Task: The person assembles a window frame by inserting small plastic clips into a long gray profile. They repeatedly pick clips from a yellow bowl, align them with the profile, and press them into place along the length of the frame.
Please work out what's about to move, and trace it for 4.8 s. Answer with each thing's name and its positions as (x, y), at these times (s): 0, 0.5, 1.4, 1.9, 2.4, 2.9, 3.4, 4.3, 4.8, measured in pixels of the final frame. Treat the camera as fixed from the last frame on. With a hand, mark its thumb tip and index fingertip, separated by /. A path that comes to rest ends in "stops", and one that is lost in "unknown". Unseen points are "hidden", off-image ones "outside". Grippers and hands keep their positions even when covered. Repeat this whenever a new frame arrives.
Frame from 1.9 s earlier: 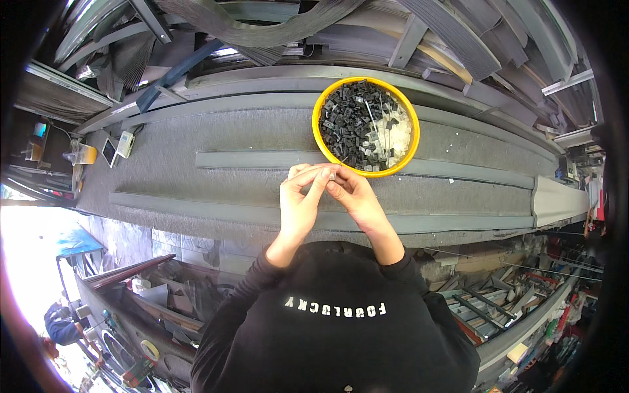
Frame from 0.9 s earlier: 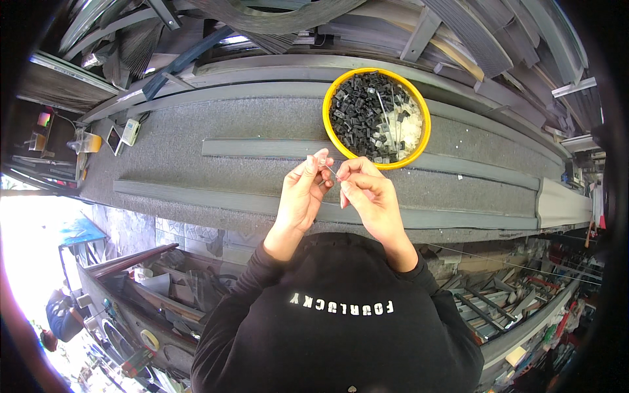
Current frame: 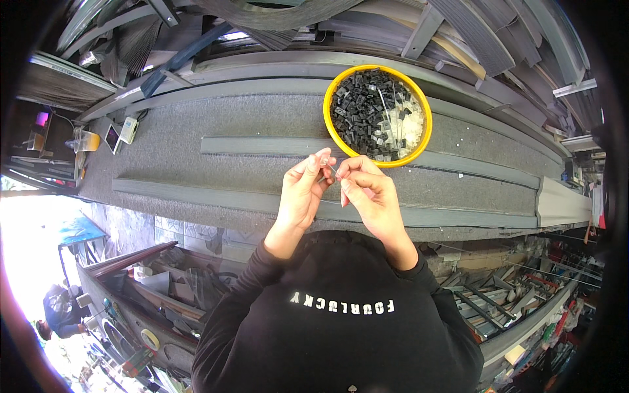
thin gray cord: (334, 170) (334, 170) (300, 134) hidden hidden hidden hidden (328, 168) (322, 158)
left hand: (310, 158)/(325, 150) (313, 161)/(327, 151) (299, 152)/(322, 156) (204, 110)/(208, 93) (221, 107)/(232, 101) (259, 129)/(268, 130) (258, 138)/(269, 141) (325, 174)/(322, 155) (310, 172)/(315, 161)
right hand: (342, 186)/(341, 198) (341, 184)/(339, 196) (360, 169)/(317, 114) (269, 220)/(300, 136) (287, 232)/(273, 191) outside outside (330, 168)/(329, 169) (326, 154)/(329, 160)

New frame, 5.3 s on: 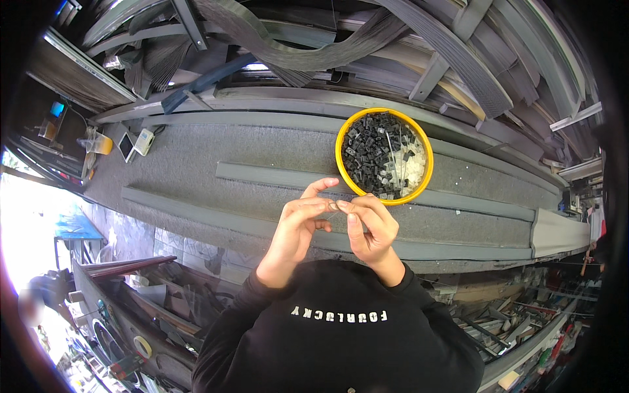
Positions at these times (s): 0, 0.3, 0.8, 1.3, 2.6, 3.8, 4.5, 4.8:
left hand: (317, 206)/(333, 210) (323, 206)/(336, 209) (316, 205)/(317, 194) (316, 206)/(328, 194) (329, 222)/(337, 215) (326, 213)/(334, 212) (329, 204)/(326, 187) (324, 199)/(328, 191)
right hand: (343, 211)/(342, 203) (343, 212)/(340, 203) (341, 211)/(347, 196) (339, 206)/(338, 196) (338, 203)/(328, 211) (341, 218)/(338, 206) (347, 211)/(344, 209) (349, 211)/(348, 210)

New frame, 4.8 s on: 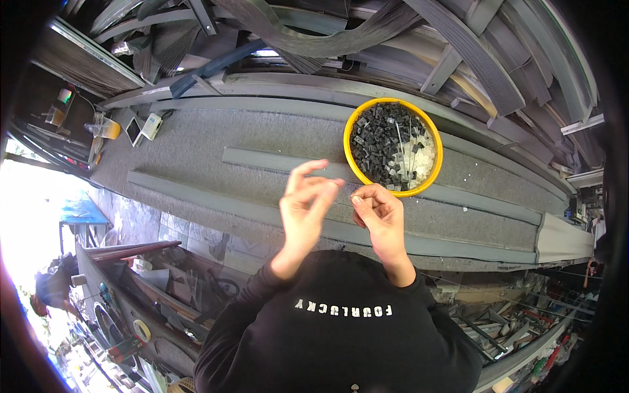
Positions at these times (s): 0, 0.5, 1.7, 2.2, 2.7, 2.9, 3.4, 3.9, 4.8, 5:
long gray screen profile: (336, 231) (336, 231) (336, 231) (336, 231) (317, 225) (317, 224) (318, 225) (322, 225) (314, 230) (313, 229)
thin gray cord: (348, 200) (339, 207) outside (336, 392) (315, 233) (316, 233) (313, 234) (319, 241) (317, 249) (318, 262)
left hand: (330, 187)/(334, 178) (335, 211)/(337, 204) (296, 228)/(318, 227) (296, 228)/(316, 231) (308, 229)/(308, 223) (308, 229)/(308, 223) (308, 232)/(308, 225) (313, 239)/(317, 231) (313, 222)/(315, 216) (311, 214)/(311, 209)
right hand: (355, 199)/(354, 199) (337, 212)/(335, 212) outside outside (316, 237)/(322, 237) (317, 237)/(323, 234) (319, 237)/(326, 237) (322, 243)/(321, 240) (317, 250)/(314, 251) (316, 270)/(316, 274)

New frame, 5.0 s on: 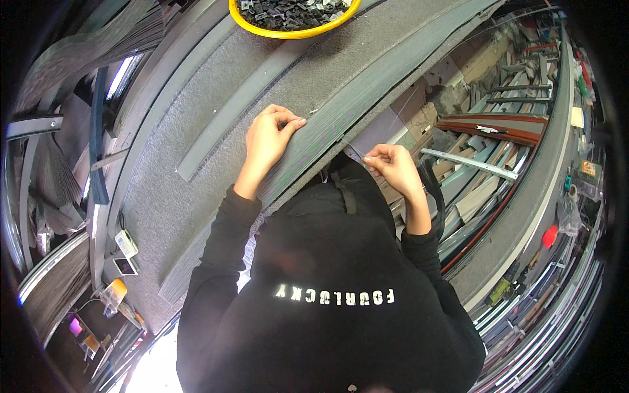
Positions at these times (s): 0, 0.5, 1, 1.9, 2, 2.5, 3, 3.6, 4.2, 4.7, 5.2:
long gray screen profile: (318, 130) (314, 126) (317, 125) (321, 127) (322, 127) (323, 116) (321, 126) (334, 112) stops
thin gray cord: (356, 151) (320, 116) (330, 117) (332, 124) (334, 124) (343, 120) (341, 137) (354, 143) (339, 146) (341, 142) (339, 140)
left hand: (301, 122)/(296, 120) (302, 121)/(296, 120) (319, 120)/(303, 120) (333, 141)/(312, 135) (333, 142)/(316, 136) (309, 131)/(292, 119) (307, 153)/(296, 123) stops
right hand: (363, 159)/(366, 162) (325, 111)/(317, 113) (334, 116)/(328, 119) (336, 120)/(333, 120) (333, 119)/(332, 120) (342, 119)/(342, 120) (343, 138)/(345, 136) (354, 150)/(354, 145) (336, 151)/(346, 146) (340, 144)/(345, 144) (337, 140)/(346, 145)

